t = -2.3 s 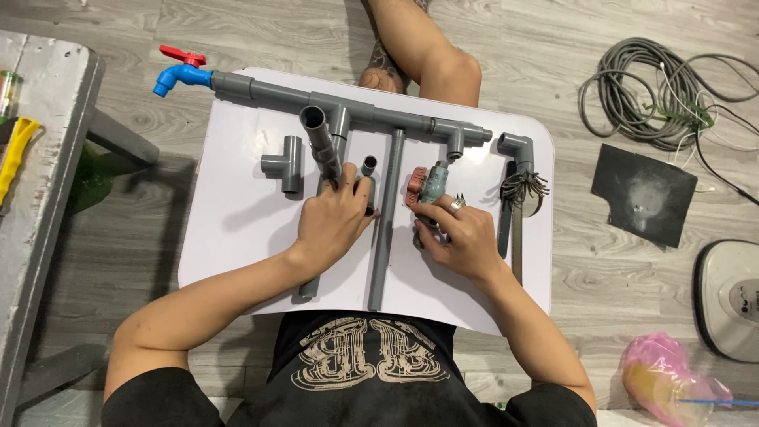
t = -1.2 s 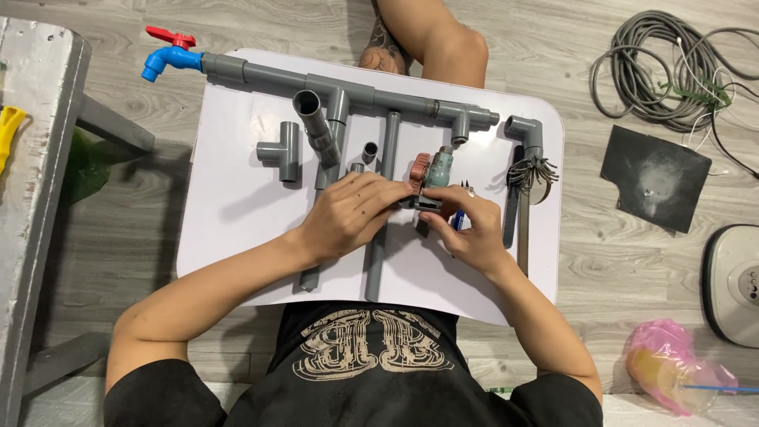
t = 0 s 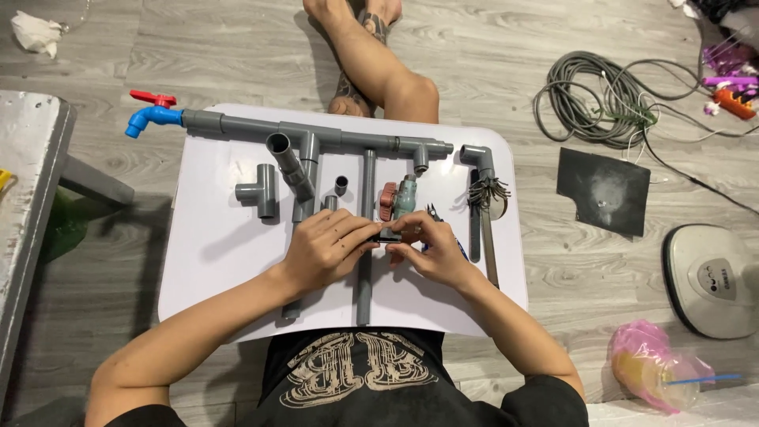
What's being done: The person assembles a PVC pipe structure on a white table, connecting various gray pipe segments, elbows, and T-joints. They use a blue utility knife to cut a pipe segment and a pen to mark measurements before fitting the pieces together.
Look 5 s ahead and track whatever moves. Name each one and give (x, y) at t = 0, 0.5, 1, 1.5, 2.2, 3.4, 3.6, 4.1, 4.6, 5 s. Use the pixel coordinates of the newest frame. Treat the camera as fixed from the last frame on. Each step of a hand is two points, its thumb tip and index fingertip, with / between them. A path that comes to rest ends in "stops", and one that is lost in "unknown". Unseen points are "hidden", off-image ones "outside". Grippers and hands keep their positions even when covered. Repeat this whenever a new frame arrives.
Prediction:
short gray PVC pipe: (372, 236) (375, 237) (373, 242) (371, 234) (369, 223) (364, 227) (362, 227) (357, 225) (357, 225) (351, 225)
small slit gray pipe piece: (390, 236) (390, 237) (387, 243) (392, 246) (390, 226) (387, 223) (383, 223) stops
left hand: (377, 236)/(378, 227) (377, 236)/(382, 224) (376, 242)/(384, 222) (378, 246)/(388, 234) (371, 229)/(373, 213) (372, 230)/(377, 210) (371, 225)/(373, 212) (370, 220)/(366, 215) (371, 223)/(370, 214) (368, 228)/(369, 212)
right hand: (389, 243)/(391, 225) (388, 242)/(383, 226) (387, 249)/(382, 236) (385, 252)/(384, 244) (387, 239)/(388, 222) (386, 237)/(385, 212) (379, 237)/(380, 213) (381, 225)/(378, 206) (383, 228)/(380, 210) (384, 228)/(382, 218)

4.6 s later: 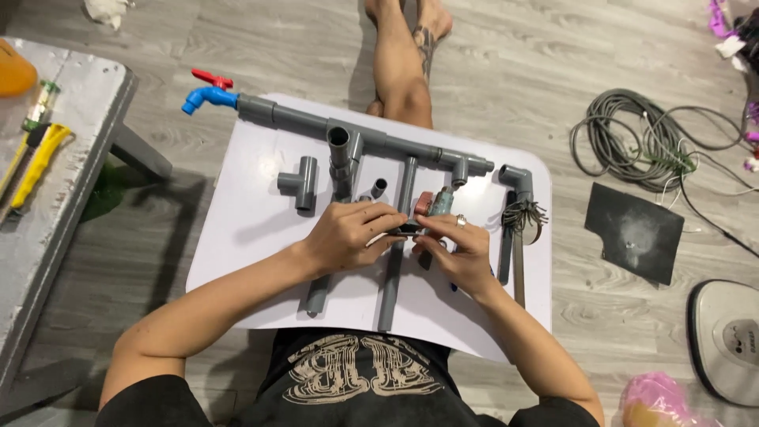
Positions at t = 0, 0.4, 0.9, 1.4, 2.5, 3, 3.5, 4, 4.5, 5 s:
short gray PVC pipe: (389, 230) (385, 229) (388, 231) (385, 231) (391, 247) (391, 264) (394, 248) stops
left hand: (403, 230)/(404, 221) (401, 234)/(404, 218) (401, 236)/(406, 220) (404, 233)/(409, 221) (401, 254)/(394, 238) (400, 276)/(388, 253) (407, 257)/(409, 240) (407, 254)/(412, 237) (399, 254)/(415, 235) (398, 258)/(413, 235)
right hand: (414, 236)/(414, 218) (415, 236)/(416, 226) (413, 239)/(416, 233) (408, 240)/(415, 235) (397, 252)/(407, 260) (401, 272)/(400, 274) (413, 249)/(408, 255) (415, 249)/(410, 250) stops

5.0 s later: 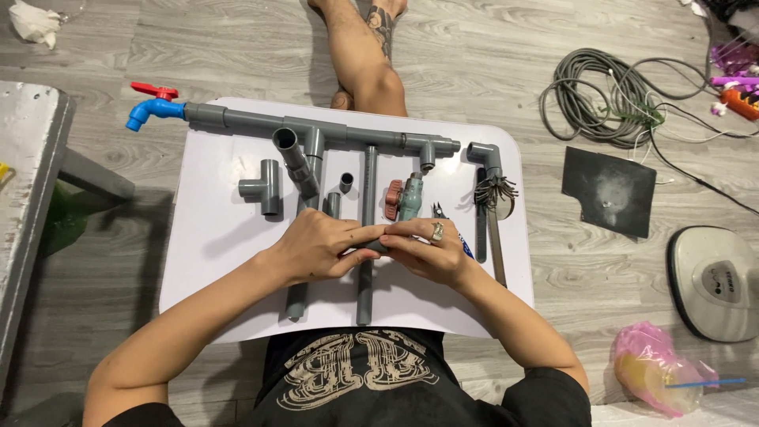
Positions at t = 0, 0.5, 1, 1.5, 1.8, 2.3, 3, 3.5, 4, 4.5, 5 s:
short gray PVC pipe: (371, 246) (354, 219) (357, 221) (372, 231) (377, 236) (440, 217) (435, 198) (451, 188) (436, 193) (435, 203) (434, 205)
small slit gray pipe piece: hidden (415, 201) (387, 227) stops
left hand: (374, 252)/(388, 227) (366, 230)/(369, 201) (353, 226)/(361, 207) (362, 233)/(367, 219) (373, 241)/(377, 224) (357, 210)/(364, 204) (362, 219)/(369, 211) (361, 219)/(369, 211) (371, 233)/(376, 230) (361, 249)/(360, 248) (274, 186)/(242, 179)
right hand: (383, 243)/(381, 241) (413, 208)/(418, 197) (386, 231)/(390, 219) (388, 233)/(384, 219) (395, 234)/(388, 237) (459, 197)/(464, 196) (433, 204)/(426, 176) (435, 187)/(448, 168) (425, 190)/(422, 173) (414, 200)/(416, 189) (413, 203)/(416, 187)

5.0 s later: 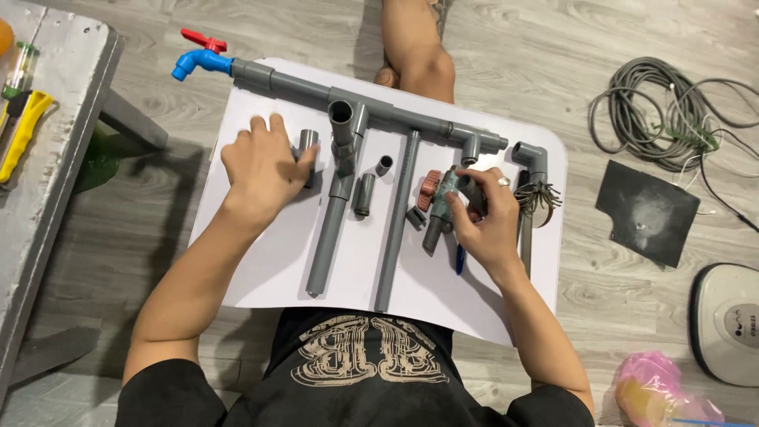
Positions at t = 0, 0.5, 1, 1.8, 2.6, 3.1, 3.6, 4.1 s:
short gray PVC pipe: (473, 195) (475, 189) (482, 186) (447, 209) (432, 213) (427, 215) stops
gray PVC T-joint: (306, 155) (301, 121) (375, 218) (384, 214) stops
left hand: (308, 151)/(277, 139) (300, 137)/(289, 108) (373, 230)/(377, 223) (403, 219)/(412, 206) (408, 220)/(411, 207) (406, 221)/(405, 194) (408, 223)/(404, 200) (410, 223)/(410, 191)
right hand: (451, 189)/(457, 173) (451, 188)/(461, 167) (484, 190)/(475, 162) (456, 216)/(474, 197) (418, 221)/(426, 193) (420, 218)/(422, 206) stops

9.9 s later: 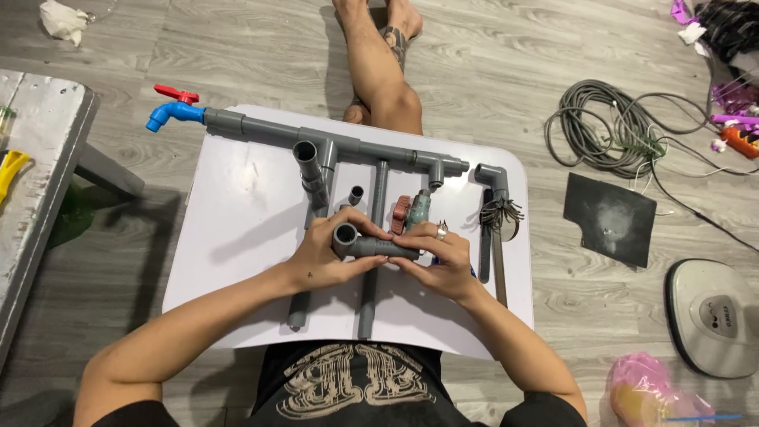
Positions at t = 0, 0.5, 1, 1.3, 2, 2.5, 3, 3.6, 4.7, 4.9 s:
short gray PVC pipe: (397, 248) (399, 251) (400, 252) (402, 252) (402, 257) (407, 254) (432, 233) (446, 225) (446, 194) (458, 192)
gray PVC T-joint: (352, 242) (353, 245) (354, 244) (355, 245) (355, 249) (357, 246) (385, 225) (409, 238) (432, 233) (442, 218)
green valve with red handle: (417, 211) (417, 211) (417, 211) (417, 211) (417, 211) (417, 211) (417, 211) (417, 211) (406, 229) (405, 229)
left hand: (385, 261)/(374, 237) (385, 260)/(367, 240) (386, 261)/(368, 240) (386, 262)/(361, 246) (389, 264)/(360, 250) (393, 261)/(372, 224) (385, 260)/(374, 184) (390, 272)/(385, 198) (381, 266)/(391, 252) (376, 264)/(395, 247)
right hand: (391, 257)/(395, 245) (392, 256)/(397, 244) (394, 258)/(397, 246) (394, 258)/(398, 246) (393, 261)/(399, 250) (398, 260)/(405, 248) (424, 234)/(433, 224) (424, 235)/(429, 218) (438, 211)/(433, 197) (452, 205)/(448, 188)

